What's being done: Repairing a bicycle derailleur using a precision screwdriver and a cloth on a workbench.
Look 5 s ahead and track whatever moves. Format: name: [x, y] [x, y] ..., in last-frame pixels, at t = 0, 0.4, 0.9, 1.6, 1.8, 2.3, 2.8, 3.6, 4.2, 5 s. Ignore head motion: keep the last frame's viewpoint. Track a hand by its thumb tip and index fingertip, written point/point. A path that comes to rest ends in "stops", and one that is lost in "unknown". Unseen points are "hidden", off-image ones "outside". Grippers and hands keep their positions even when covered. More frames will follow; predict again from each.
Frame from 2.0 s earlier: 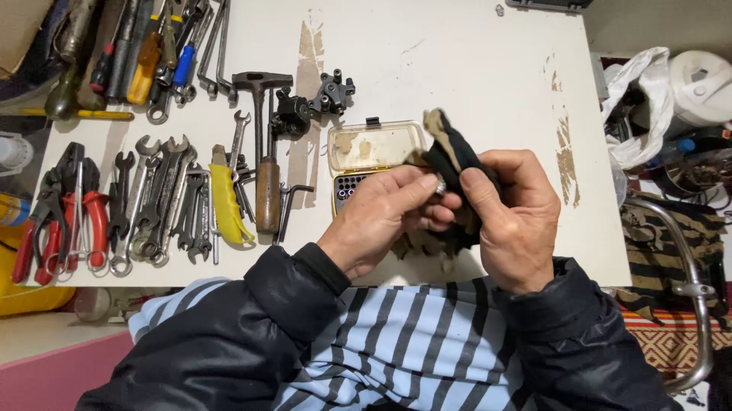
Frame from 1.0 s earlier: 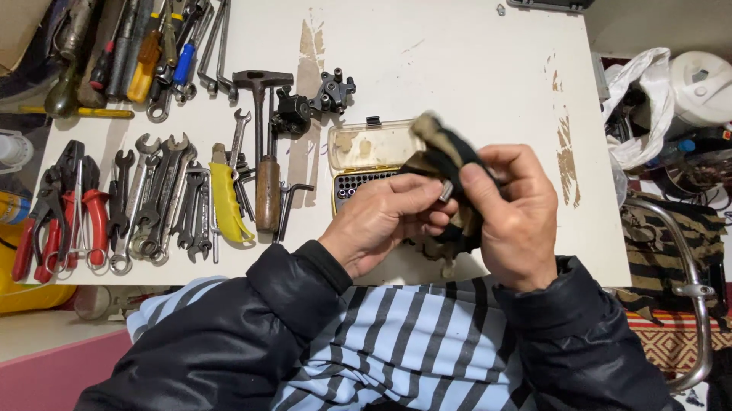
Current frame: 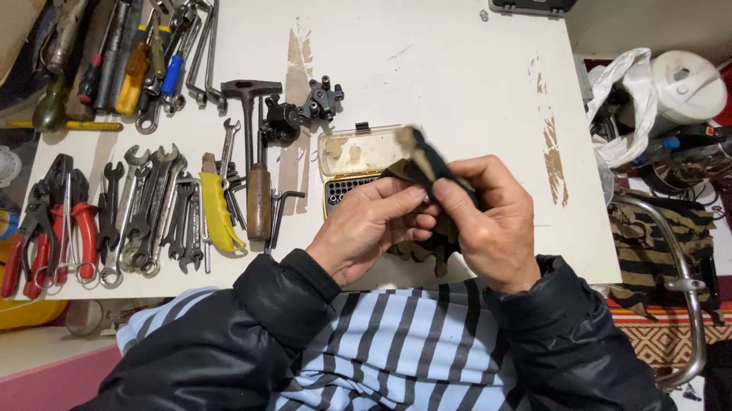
black and tan striped cloth: [437, 196] [429, 202] [423, 188] [434, 224] [433, 227] [432, 231] [434, 214] [430, 226] [432, 227] [449, 194]
small metal socket bit: [427, 198] hidden hidden [416, 198] [416, 202] [414, 211] [408, 196] hidden hidden [408, 181]
left hand: [423, 192]/[427, 195] [422, 189]/[425, 193] [398, 167]/[406, 180] [407, 179]/[411, 184] [409, 182]/[412, 188] [409, 194]/[412, 196] [403, 177]/[406, 191] [405, 197]/[413, 203] [416, 200]/[413, 194] [399, 170]/[417, 173]
right hand: [445, 184]/[442, 177] [435, 189]/[438, 178] [427, 187]/[422, 174] [434, 197]/[431, 181] [429, 204]/[425, 185] [426, 216]/[430, 206] [440, 205]/[442, 175] [422, 223]/[429, 214] [436, 206]/[443, 198] [465, 164]/[463, 155]

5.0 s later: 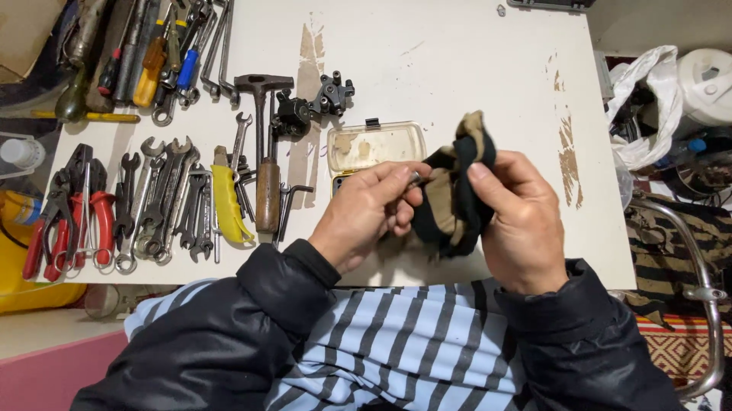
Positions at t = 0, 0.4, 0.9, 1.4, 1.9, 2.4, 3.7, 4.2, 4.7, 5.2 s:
black and tan striped cloth: [455, 192] [458, 194] [479, 195] [440, 229] [454, 248] [460, 258] [451, 258] [457, 231] [447, 204] [445, 207]
small metal socket bit: [414, 178] [419, 168] [450, 178] hidden hidden hidden hidden hidden hidden hidden
left hand: [405, 167]/[424, 170] [416, 155]/[430, 165] [445, 178]/[451, 172] [427, 210]/[433, 198] [446, 208]/[448, 207] [453, 215]/[453, 209] [444, 219]/[431, 225] [447, 209]/[435, 212] [431, 187]/[427, 188] [438, 190]/[433, 175]
right hand: [472, 162]/[470, 153] [479, 173]/[475, 163] [495, 182]/[486, 163] [439, 213]/[438, 186] [447, 217]/[451, 203] [466, 215]/[460, 201] [456, 204]/[449, 209] [460, 207]/[463, 219] [451, 190]/[446, 189] [454, 183]/[451, 179]

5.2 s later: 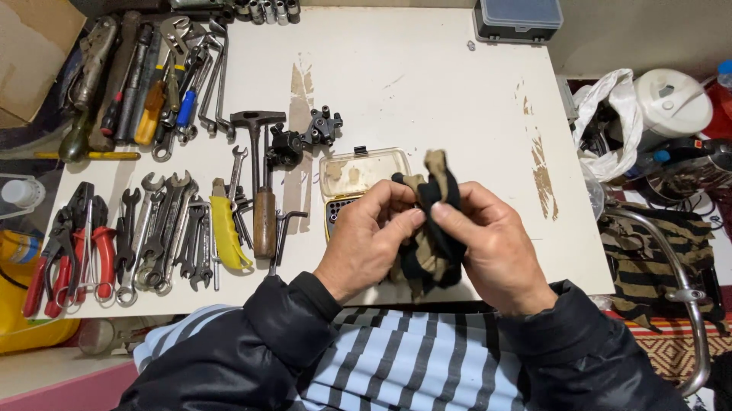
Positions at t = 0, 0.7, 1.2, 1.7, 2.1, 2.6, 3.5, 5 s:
black and tan striped cloth: [431, 226] [430, 232] [417, 211] [442, 216] [438, 215] [438, 217] [415, 202] [428, 221]
left hand: [423, 211]/[419, 198] [410, 194]/[413, 194] [414, 196]/[417, 184] [415, 194]/[417, 194] [427, 211]/[428, 213] [430, 222]/[430, 220] [408, 199]/[420, 193] [415, 218]/[420, 216]
right hand: [437, 204]/[434, 200] [439, 199]/[434, 196] [423, 211]/[418, 193] [452, 188]/[444, 185] [440, 197]/[432, 193] [444, 195]/[433, 194] [418, 210]/[418, 195] [425, 209]/[419, 197]

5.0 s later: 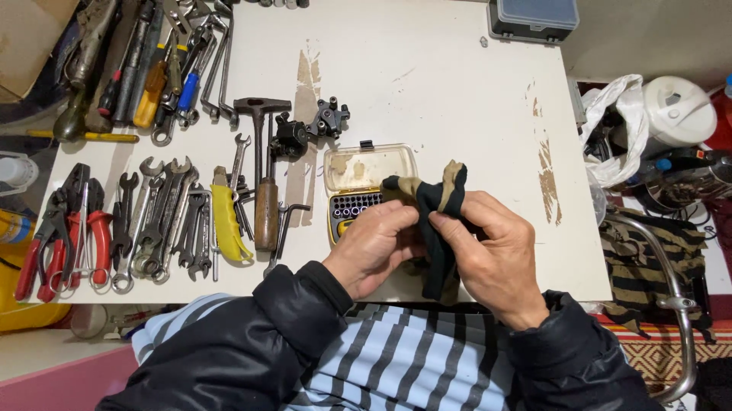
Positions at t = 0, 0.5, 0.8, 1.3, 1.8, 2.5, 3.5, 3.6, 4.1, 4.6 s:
black and tan striped cloth: [437, 224] [436, 221] [447, 231] [429, 223] [442, 221] [432, 245] [437, 265] [440, 269] [439, 268] [430, 254]
left hand: [421, 218]/[427, 216] [433, 208]/[433, 209] [436, 218]/[435, 214] [420, 213]/[429, 210] [418, 195]/[426, 202] [423, 206]/[422, 212] [430, 221]/[435, 217] [431, 229]/[436, 223] [435, 221]/[436, 220] [433, 212]/[429, 220]
right hand: [435, 211]/[430, 198] [440, 205]/[432, 192] [458, 200]/[447, 195] [429, 212]/[428, 204] [454, 204]/[447, 194] [434, 221]/[430, 191] [452, 222]/[453, 215] [458, 213]/[454, 209] [456, 220]/[455, 213] [448, 224]/[450, 211]

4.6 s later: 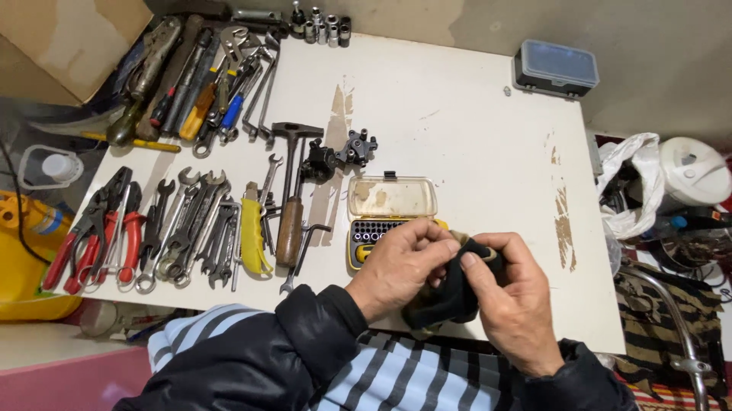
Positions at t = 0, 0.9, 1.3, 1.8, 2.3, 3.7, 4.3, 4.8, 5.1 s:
black and tan striped cloth: [448, 285] [452, 284] [451, 273] [450, 285] [449, 294] [449, 272] [453, 272] [447, 271] [451, 287]
left hand: [456, 245]/[451, 252] [451, 246]/[450, 242] [436, 219]/[443, 220] [450, 248]/[454, 245] [447, 258]/[443, 264] [444, 241]/[446, 244] [444, 236]/[445, 240] [440, 245]/[444, 246] [450, 242]/[449, 248]
right hand: [469, 258]/[471, 246] [467, 253]/[468, 239] [475, 256]/[476, 238] [465, 265]/[458, 246] [467, 276]/[449, 262] [451, 257]/[451, 235] [473, 242]/[467, 224] [454, 253]/[448, 236] [459, 247]/[458, 233]

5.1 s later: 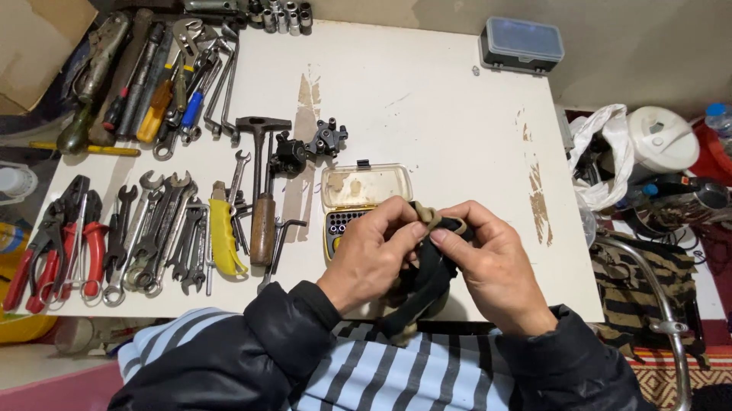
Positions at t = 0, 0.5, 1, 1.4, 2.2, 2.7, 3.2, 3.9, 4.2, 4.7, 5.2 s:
black and tan striped cloth: [427, 269] [423, 260] [417, 261] [429, 256] [430, 272] [444, 279] [438, 273] [441, 280] [437, 254] [446, 238] [425, 251]
small metal socket bit: hidden hidden hidden [408, 212] [420, 239] [434, 235] [424, 244] [425, 250] [424, 222] [416, 216] hidden
left hand: [423, 224]/[423, 231] [417, 227]/[419, 231] [413, 228]/[415, 230] [400, 205]/[407, 207] [416, 223]/[424, 236] [428, 232]/[433, 228] [420, 233]/[421, 241] [424, 240]/[425, 248] [421, 222]/[416, 217] [414, 211]/[424, 206] [426, 216]/[425, 200]
right hand: [432, 229]/[431, 215] [430, 236]/[428, 221] [426, 242]/[424, 231] [445, 226]/[446, 206] [428, 249]/[420, 234] [439, 245]/[437, 230] [436, 252]/[428, 237] [436, 260]/[427, 246] [444, 223]/[443, 208] [486, 205]/[487, 194] [434, 223]/[435, 208]

